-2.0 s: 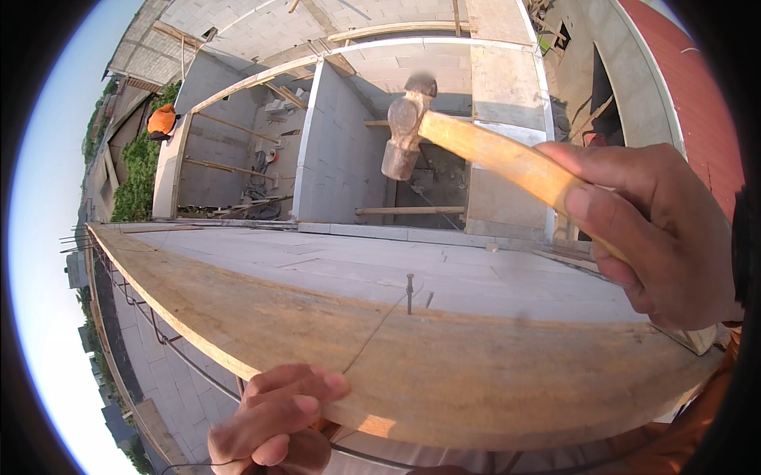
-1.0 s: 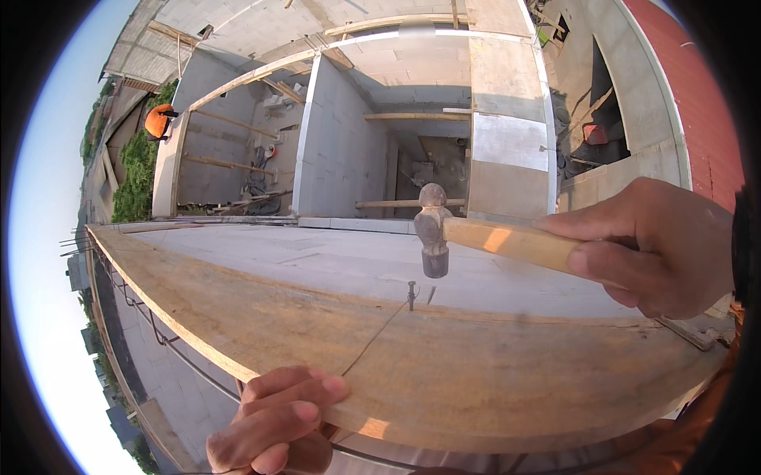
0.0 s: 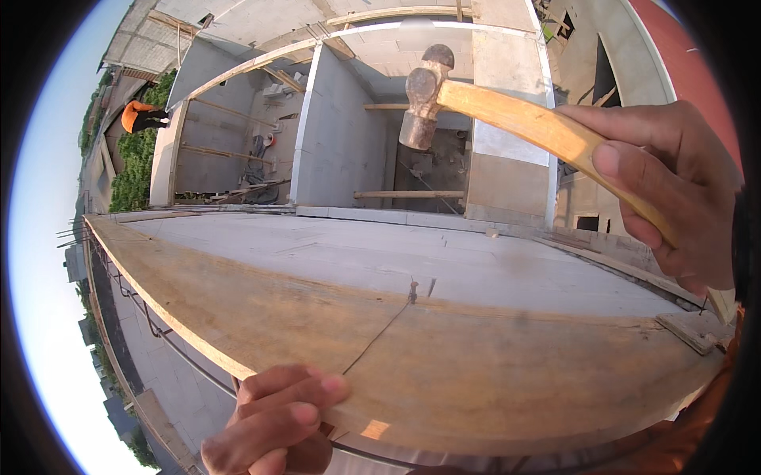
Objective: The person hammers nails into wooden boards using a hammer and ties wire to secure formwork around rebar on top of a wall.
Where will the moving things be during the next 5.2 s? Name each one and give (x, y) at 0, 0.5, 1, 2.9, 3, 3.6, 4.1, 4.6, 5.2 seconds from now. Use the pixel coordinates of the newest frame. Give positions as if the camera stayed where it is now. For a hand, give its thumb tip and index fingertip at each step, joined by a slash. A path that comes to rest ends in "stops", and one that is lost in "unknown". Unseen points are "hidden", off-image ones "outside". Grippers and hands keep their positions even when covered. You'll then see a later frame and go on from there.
ball-peen hammer with wooden handle: (517, 119) (526, 46) (537, 33) hidden hidden hidden hidden hidden (450, 450)
thin tie wire: (366, 349) (364, 353) (361, 352) (203, 360) (196, 373) (193, 431) outside (403, 360) (450, 228)
left hand: (321, 432)/(306, 408) (316, 437)/(306, 402) (317, 430)/(304, 392) (260, 384)/(87, 406) (258, 391)/(87, 419) unknown
right hand: (596, 140)/(575, 137) (616, 166)/(588, 152) (584, 83)/(564, 87) unknown

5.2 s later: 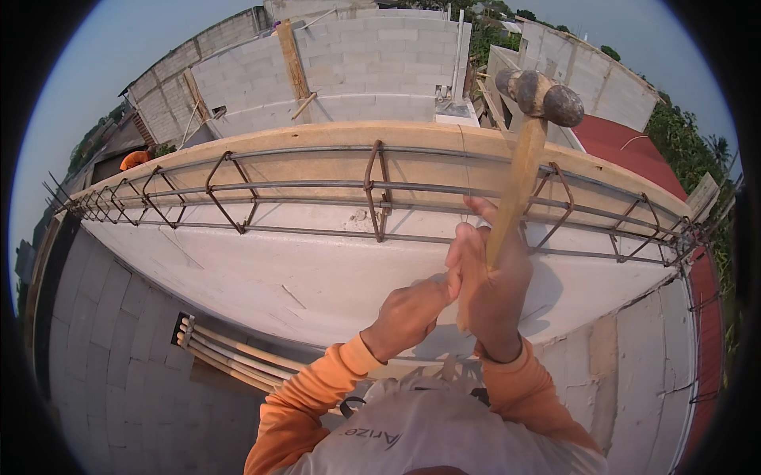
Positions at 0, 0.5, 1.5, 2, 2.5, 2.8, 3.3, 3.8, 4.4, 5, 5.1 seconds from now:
ball-peen hammer with wooden handle: (523, 166) (554, 187) (456, 178) (551, 294) (620, 433) (605, 450) (600, 446) (725, 299) (710, 223) (701, 202) (704, 197)
thin tie wire: (466, 184) (470, 164) hidden hidden (493, 257) (493, 257) (493, 257) (493, 257) (493, 257) hidden hidden
left hand: (437, 300)/(456, 290) (431, 207)/(473, 166) (454, 204)/(453, 187) (426, 189)/(420, 186) (373, 172)/(378, 163) (372, 154)/(365, 144) (415, 152)/(391, 141) (388, 145)/(380, 156) (544, 228)/(571, 175) (635, 215)/(623, 204) (631, 214)/(630, 208)
right hand: (465, 229)/(464, 209) (470, 228)/(468, 214) (460, 234)/(462, 225) (550, 307)/(561, 289) (614, 413)/(614, 409) (596, 433)/(595, 430) (588, 431)/(589, 428) (706, 300)/(704, 294) (696, 234)/(692, 223) (696, 226)/(691, 227) (702, 224)/(696, 226)

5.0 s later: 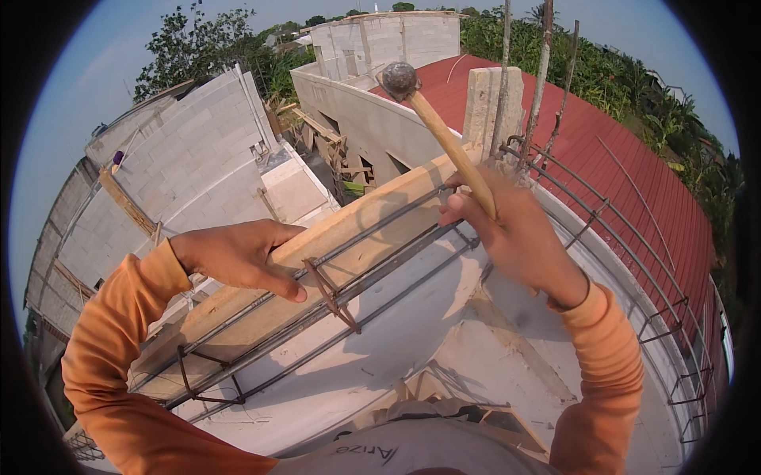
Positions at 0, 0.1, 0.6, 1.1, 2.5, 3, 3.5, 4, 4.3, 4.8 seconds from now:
ball-peen hammer with wooden handle: (449, 142) (446, 133) (440, 89) (407, 91) (395, 155) (390, 151) (383, 134) (370, 121) (393, 157) (391, 149)
left hand: (308, 295)/(319, 263) (307, 295)/(332, 258) (305, 300)/(302, 290) (301, 311)/(319, 290) (292, 298)/(323, 276) (289, 299)/(319, 284) (273, 256)/(335, 273) (290, 265)/(337, 269) (317, 301)/(340, 284) (307, 300)/(331, 292)
right hand: (454, 196)/(457, 191) (459, 188)/(464, 186) (478, 100)/(483, 72) (436, 66)/(428, 55) (402, 127)/(398, 129) (399, 126)/(403, 127) (396, 120)/(404, 118) (388, 111)/(389, 111) (402, 134)/(408, 135) (400, 125)/(401, 130)

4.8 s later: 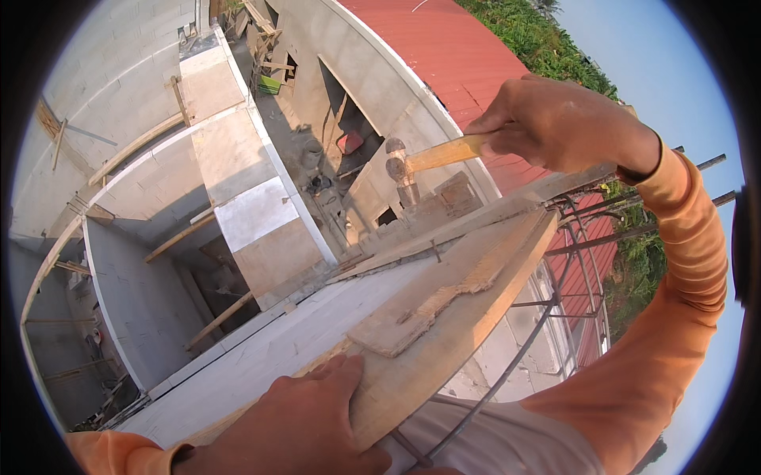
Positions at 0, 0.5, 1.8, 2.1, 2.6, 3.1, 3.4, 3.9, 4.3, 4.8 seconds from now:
ball-peen hammer with wooden handle: (452, 152) (433, 107) (440, 98) (456, 179) (446, 124) (442, 91) (453, 162) (441, 134) (507, 65) (589, 234)
left hand: (361, 439)/(356, 388) (354, 446)/(351, 396) (353, 453)/(343, 403) (363, 443)/(348, 402) (395, 456)/(345, 367) (349, 456)/(340, 405) (396, 452)/(348, 379) (386, 452)/(347, 366) (371, 454)/(339, 373) (322, 418)/(298, 374)
right hand: (491, 134)/(477, 130) (491, 116)/(480, 103) (502, 108)/(491, 97) (504, 160)/(489, 147) (499, 128)/(494, 118) (502, 120)/(497, 106) (500, 156)/(489, 143) (495, 153)/(488, 140) (582, 103)/(571, 67) unknown

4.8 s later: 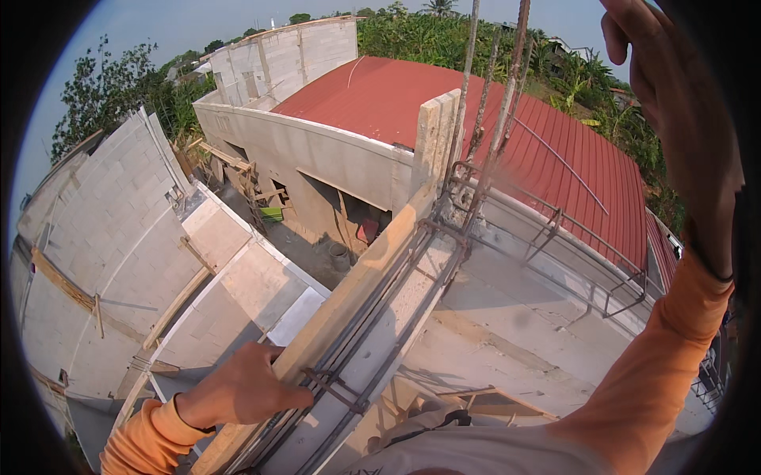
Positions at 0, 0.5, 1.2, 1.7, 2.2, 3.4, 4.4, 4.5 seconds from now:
ball-peen hammer with wooden handle: (428, 177) (556, 251) (374, 265) (373, 279) (366, 291) (358, 307) (374, 292) (383, 276)
left hand: (306, 398)/(298, 378) (312, 387)/(292, 365) (287, 224)/(285, 212) (415, 178)/(393, 181) (416, 187)/(393, 196) (415, 169)/(394, 188) (358, 176)/(329, 149) (325, 193)/(296, 162)
right hand: (618, 38)/(601, 19) (528, 301)/(520, 292) (386, 323)/(400, 312) (394, 331)/(399, 317) (390, 336)/(397, 323) (389, 342)/(400, 334) (397, 344)/(399, 329) (400, 334)/(402, 321)

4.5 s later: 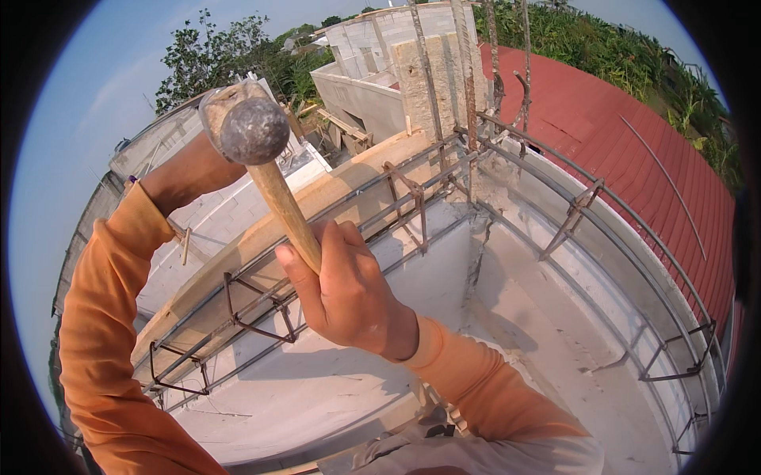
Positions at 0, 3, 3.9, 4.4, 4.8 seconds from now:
left hand: (282, 134)/(281, 113) (114, 386)/(116, 384) (106, 450)/(104, 450) (89, 431)/(85, 427) (86, 433)/(90, 434)

